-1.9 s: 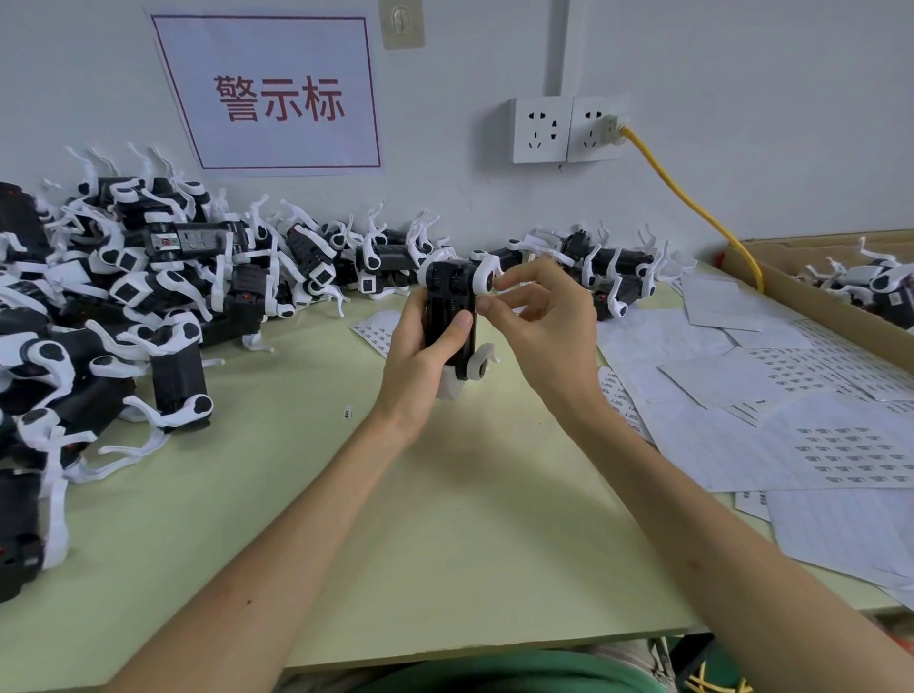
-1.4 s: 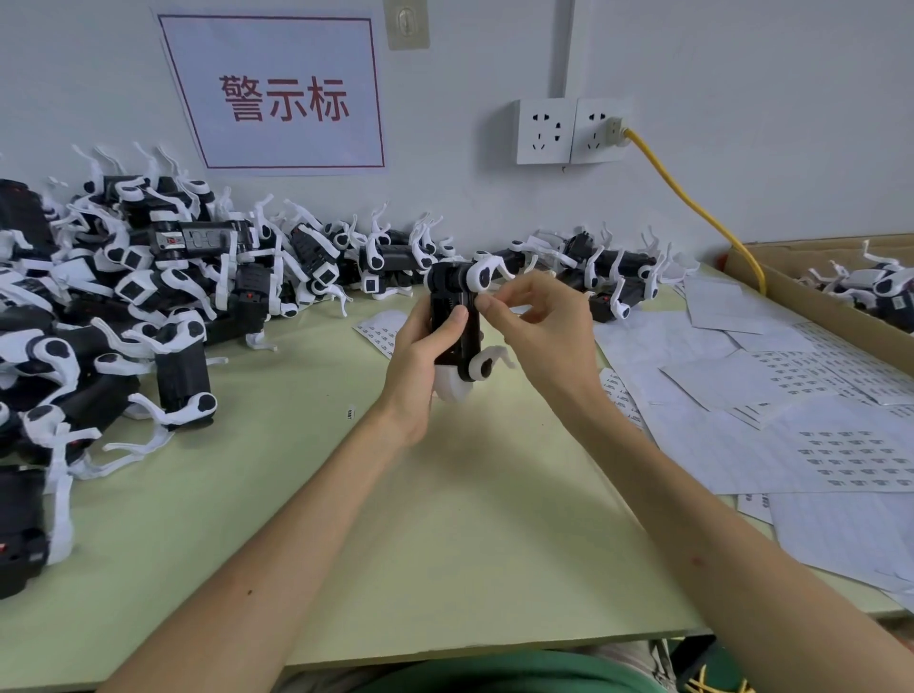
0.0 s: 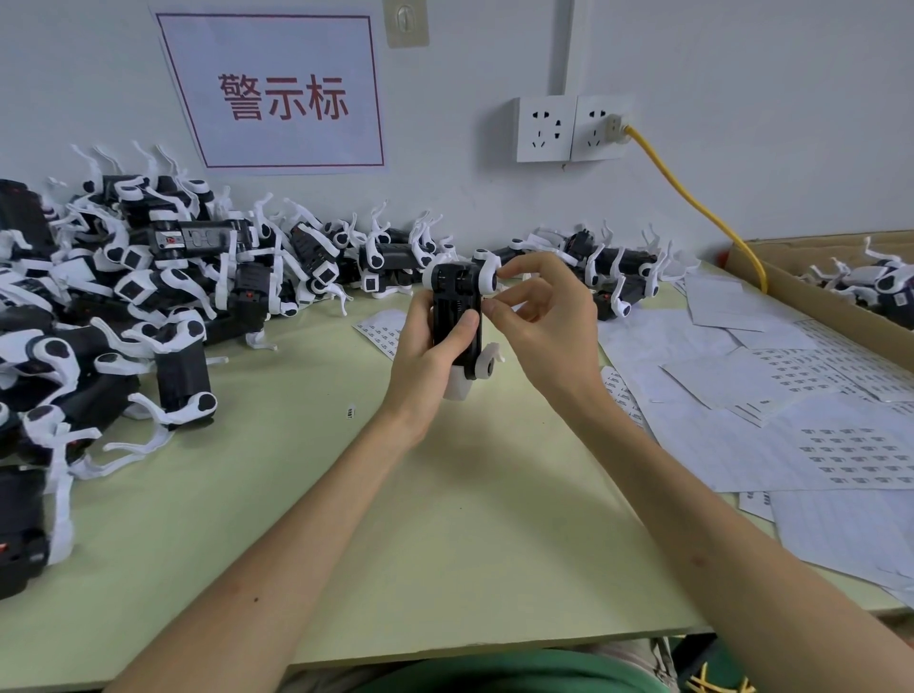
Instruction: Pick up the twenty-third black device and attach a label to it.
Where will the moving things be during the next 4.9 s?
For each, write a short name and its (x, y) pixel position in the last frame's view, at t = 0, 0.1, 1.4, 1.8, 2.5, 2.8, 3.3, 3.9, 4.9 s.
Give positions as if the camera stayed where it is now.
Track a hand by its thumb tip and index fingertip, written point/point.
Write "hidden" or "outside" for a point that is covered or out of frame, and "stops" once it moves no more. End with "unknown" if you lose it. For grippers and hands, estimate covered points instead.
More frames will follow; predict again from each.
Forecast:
left hand: (471, 318)/(464, 311) (472, 319)/(466, 311) (468, 319)/(460, 311) (467, 316)/(461, 306) (475, 320)/(464, 312) (470, 323)/(464, 316) (463, 311)/(468, 309) (446, 295)/(473, 293) (452, 297)/(491, 303)
right hand: (488, 303)/(502, 282) (487, 303)/(501, 283) (483, 304)/(497, 287) (483, 307)/(499, 287) (485, 315)/(529, 317) (484, 318)/(532, 323) (477, 305)/(526, 319) (475, 286)/(480, 296) (473, 294)/(488, 308)

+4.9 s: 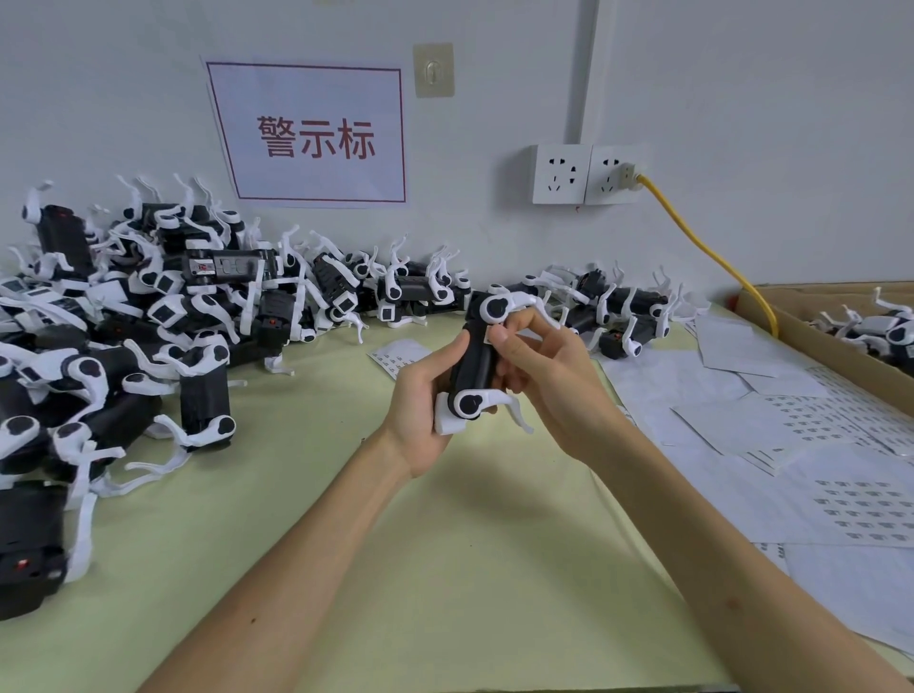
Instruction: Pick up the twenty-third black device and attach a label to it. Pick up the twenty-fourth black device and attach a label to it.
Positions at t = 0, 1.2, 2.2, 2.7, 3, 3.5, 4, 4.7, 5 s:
black device with white legs: (476, 357) (488, 381) (849, 306) (849, 306) (849, 306) hidden hidden hidden hidden
black device with white legs: (204, 399) (204, 399) (204, 399) (204, 399) (169, 404) (443, 398) (371, 394) (371, 394) (471, 400)
black device with white legs: (29, 547) (29, 547) (29, 547) (29, 547) (29, 547) (29, 547) (29, 547) (92, 519) (119, 528)
left hand: (470, 335)/(508, 342) (495, 352)/(517, 383) (415, 349)/(443, 359) (398, 347)/(384, 324) (242, 368)/(192, 332) (453, 410)/(488, 380) (376, 294)/(335, 259) (405, 333)/(385, 355) (479, 343)/(486, 342)
right hand: (490, 333)/(504, 347) (515, 339)/(496, 349) (636, 319)/(632, 311) (547, 361)/(563, 326) (529, 366)/(530, 341) (518, 369)/(512, 352) (439, 446)/(442, 360) (414, 452)/(426, 349) (490, 381)/(502, 335)

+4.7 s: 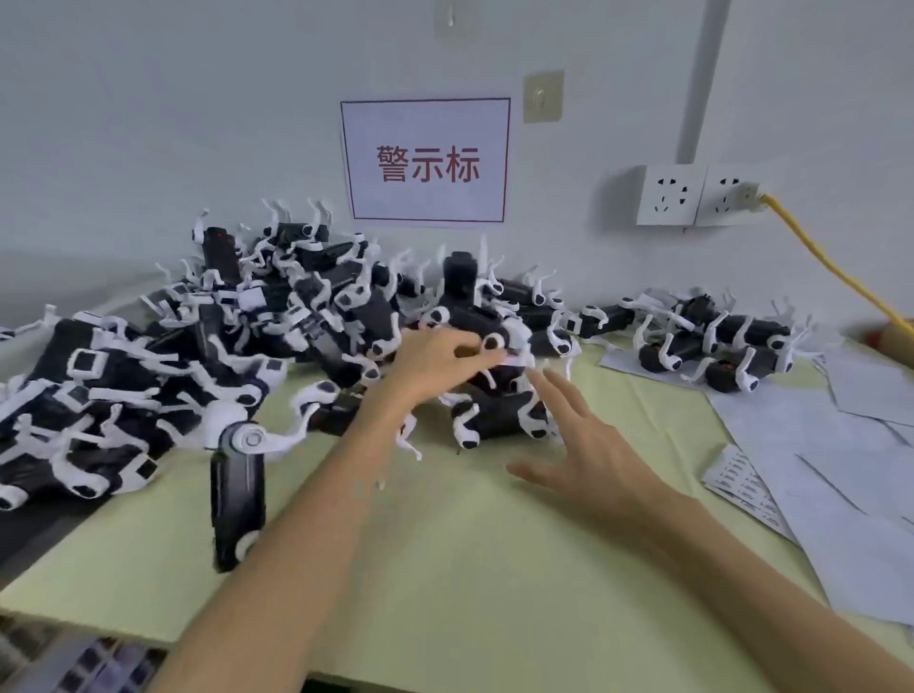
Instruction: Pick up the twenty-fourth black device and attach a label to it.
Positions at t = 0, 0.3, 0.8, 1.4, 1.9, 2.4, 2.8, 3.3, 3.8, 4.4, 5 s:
black device with white legs: (500, 417) (580, 425) (573, 442) (565, 446) (605, 418) (646, 402) (615, 430) (604, 389) (608, 331) (621, 343) (651, 348)
black device with white legs: (237, 493) (256, 504) (231, 537) (307, 481) (398, 431) stops
black device with white legs: hidden hidden (502, 388) (502, 388) (502, 388) (502, 388) (502, 388) (486, 378) (523, 318) (523, 318) (558, 394)
left hand: (505, 351)/(482, 370) (579, 366)/(584, 365) (387, 201)/(404, 200) (332, 499)/(329, 415) (472, 342)/(471, 327) (583, 369)/(600, 398) (583, 396)/(593, 411) (551, 342)/(533, 342) (378, 262)/(340, 225) (400, 311)/(421, 299) (583, 411)/(587, 416)
right hand: (510, 468)/(528, 369) (589, 406)/(602, 359) (580, 399)/(581, 393) (570, 407)/(583, 364) (595, 381)/(618, 412) (580, 378)/(594, 327) (569, 413)/(576, 348) (582, 386)/(599, 407) (583, 395)/(591, 395) (582, 393)/(590, 402) (643, 377)/(627, 385)

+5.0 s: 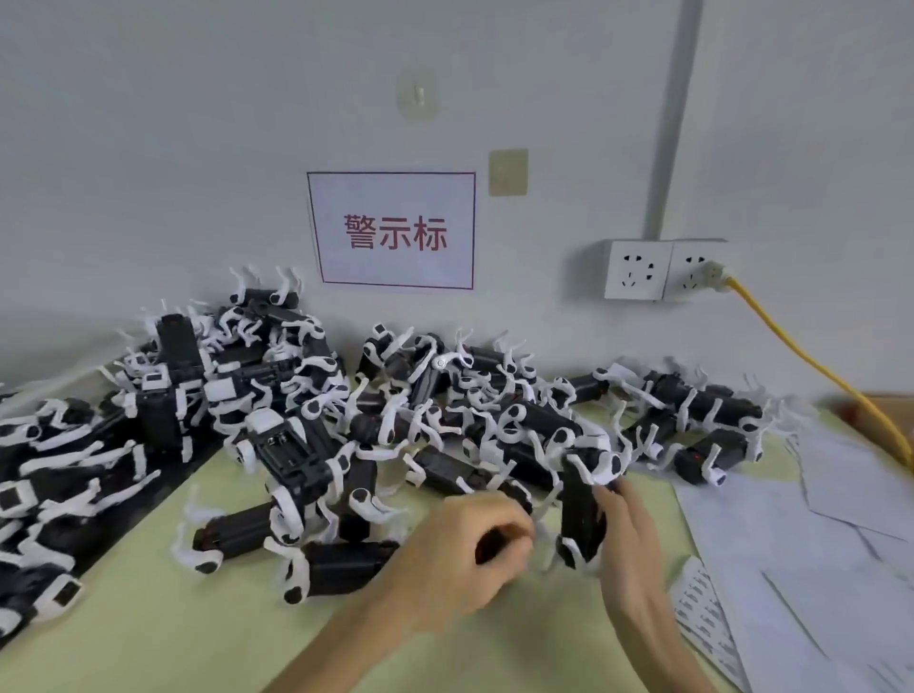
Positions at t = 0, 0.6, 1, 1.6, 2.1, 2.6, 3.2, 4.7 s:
black device with white legs: (581, 512) (578, 506) (498, 503) (450, 478) (436, 462) (443, 474) (425, 473) (464, 505)
white label sheet: (498, 523) (498, 523) (501, 525) (506, 527) (490, 540) (500, 579) (536, 540) (528, 527)
black device with white legs: (493, 540) (468, 484) (439, 497) stops
left hand: (528, 540)/(533, 544) (470, 492)/(484, 497) (513, 494)/(519, 490) (448, 462)/(473, 460) (434, 448)/(457, 456) (437, 456)/(465, 469) (443, 461)/(468, 487) (482, 513)/(512, 496)
right hand: (598, 488)/(580, 500) (581, 475)/(597, 464) (536, 504)/(515, 483) (525, 545)/(506, 533) (496, 562)/(499, 580) (498, 577)/(515, 504) (560, 514)/(534, 466) (530, 507)/(534, 496)

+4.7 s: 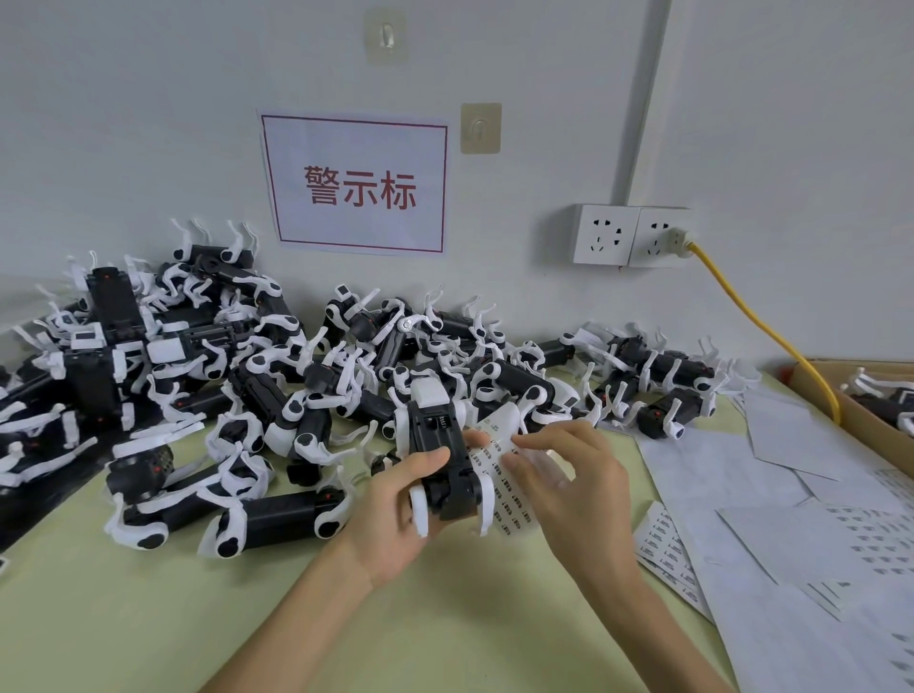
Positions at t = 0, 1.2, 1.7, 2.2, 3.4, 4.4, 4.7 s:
black device with white legs: (441, 454) (438, 452) (432, 442) (497, 408) (540, 535) (450, 432) (465, 439)
white label sheet: (506, 474) (508, 481) (509, 451) (536, 485) (500, 653) stops
left hand: (462, 458)/(488, 447) (457, 454)/(484, 437) (453, 432)/(471, 424) (485, 438)/(508, 430) (511, 524)/(523, 451) (441, 420)/(481, 438) (453, 428)/(477, 436)
right hand: (506, 457)/(510, 446) (513, 465)/(509, 458) (446, 509)/(509, 393) (526, 440)/(582, 376) (602, 426)/(603, 434) (533, 441)/(546, 411) (524, 439)/(531, 435)

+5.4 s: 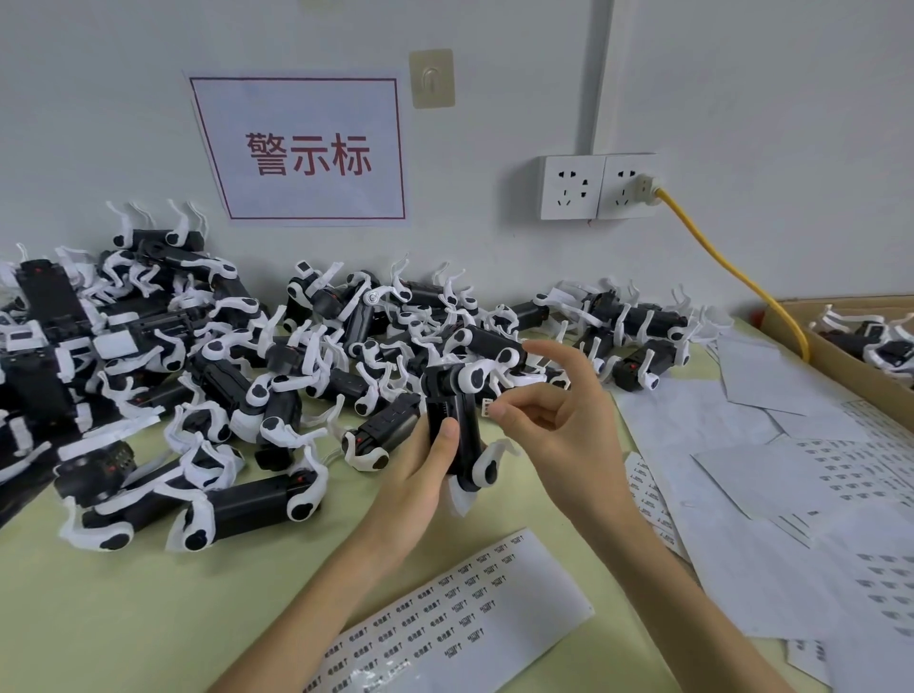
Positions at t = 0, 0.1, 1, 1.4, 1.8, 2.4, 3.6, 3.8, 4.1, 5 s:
black device with white legs: (454, 426) (456, 426) (466, 438) (465, 438) (466, 438) (467, 439) (465, 448) (457, 440) (454, 435) (658, 305)
left hand: (460, 418)/(486, 400) (461, 416)/(485, 397) (467, 437)/(483, 420) (468, 441)/(485, 419) (471, 442)/(486, 418) (461, 425)/(488, 418) (456, 418)/(510, 443) (447, 408)/(501, 428) (429, 401)/(497, 449) (347, 384)/(400, 388)
right hand: (490, 406)/(521, 350) (487, 407)/(515, 350) (486, 412)/(501, 378) (488, 414)/(502, 385) (488, 413)/(502, 390) (481, 416)/(481, 427) (464, 431)/(489, 450) (465, 431)/(478, 441) (524, 380)/(501, 382) (692, 346)/(636, 345)

